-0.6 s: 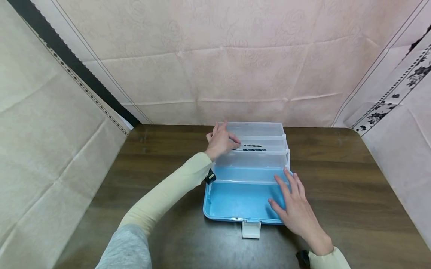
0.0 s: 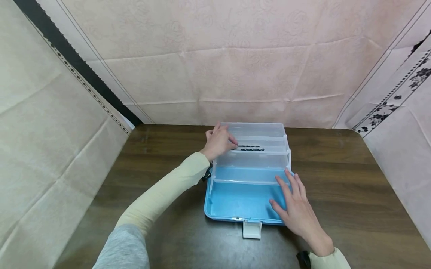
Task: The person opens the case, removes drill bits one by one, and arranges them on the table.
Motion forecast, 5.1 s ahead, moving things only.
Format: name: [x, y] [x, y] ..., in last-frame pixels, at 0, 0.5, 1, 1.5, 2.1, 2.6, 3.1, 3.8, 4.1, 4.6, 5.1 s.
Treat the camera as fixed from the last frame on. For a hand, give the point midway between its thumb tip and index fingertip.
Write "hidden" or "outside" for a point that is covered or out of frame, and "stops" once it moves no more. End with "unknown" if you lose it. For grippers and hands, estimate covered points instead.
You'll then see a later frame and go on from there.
medium black drill bit: [246, 146] [246, 146] [246, 146] [242, 143] [237, 137] [234, 134] [230, 134] [229, 136] [223, 134] [222, 134] [217, 135]
left hand: [235, 146] [235, 146] [235, 147] [232, 145] [229, 136] [227, 130] [225, 126] [226, 126] [223, 125] [222, 128] [217, 128]

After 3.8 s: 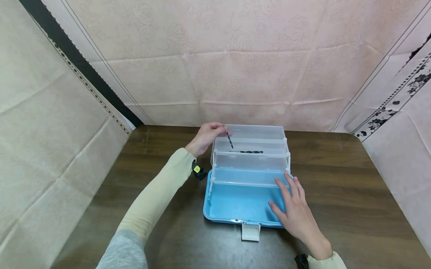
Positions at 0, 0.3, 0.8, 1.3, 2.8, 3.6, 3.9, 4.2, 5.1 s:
medium black drill bit: [229, 137] [223, 136] [222, 135] [217, 136] [193, 146] [188, 153] [186, 156] [184, 158] [184, 164]
left hand: [226, 128] [223, 127] [222, 130] [218, 130] [195, 141] [189, 149] [187, 151] [186, 153] [184, 158]

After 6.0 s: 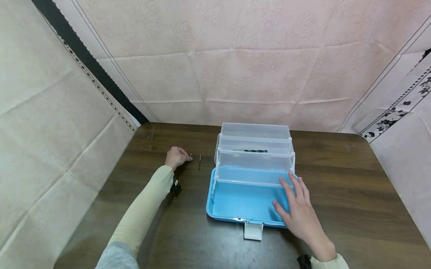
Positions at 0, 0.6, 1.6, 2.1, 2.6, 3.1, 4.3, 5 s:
left hand: [188, 158] [188, 158] [202, 135] [217, 135] [226, 137] [232, 141] [238, 146] [238, 146]

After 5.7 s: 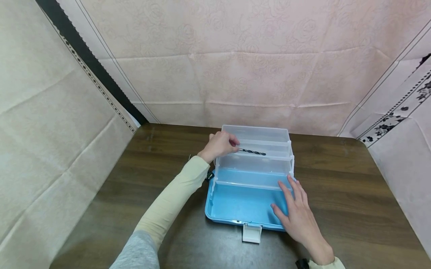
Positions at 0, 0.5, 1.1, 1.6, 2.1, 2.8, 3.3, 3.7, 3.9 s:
long black drill bit: [249, 151] [249, 148] [248, 148] [247, 148] [246, 146] [243, 141] [239, 137] stops
left hand: [238, 148] [238, 148] [236, 149] [235, 148] [234, 146] [232, 138] [232, 133] [230, 129] [230, 129]

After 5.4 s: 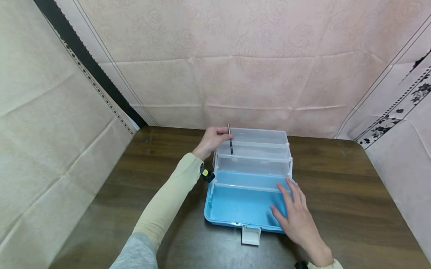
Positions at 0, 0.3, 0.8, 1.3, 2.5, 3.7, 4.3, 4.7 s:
long black drill bit: [230, 140] [231, 140] [229, 137] [223, 137] [210, 140] [185, 152] [179, 158] [176, 161]
left hand: [231, 135] [230, 134] [228, 131] [225, 131] [212, 135] [187, 146] [180, 152] [178, 155]

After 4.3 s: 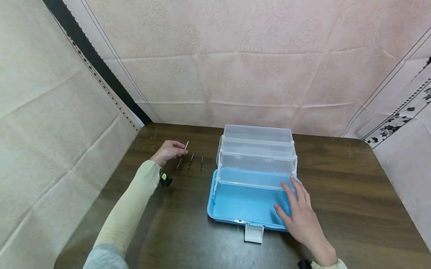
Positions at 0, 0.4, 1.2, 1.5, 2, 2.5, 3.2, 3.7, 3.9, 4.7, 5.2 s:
left hand: [184, 149] [182, 152] [181, 156] [182, 156] [182, 157] [182, 158] [182, 157] [180, 148] [184, 142] [217, 140] [230, 146]

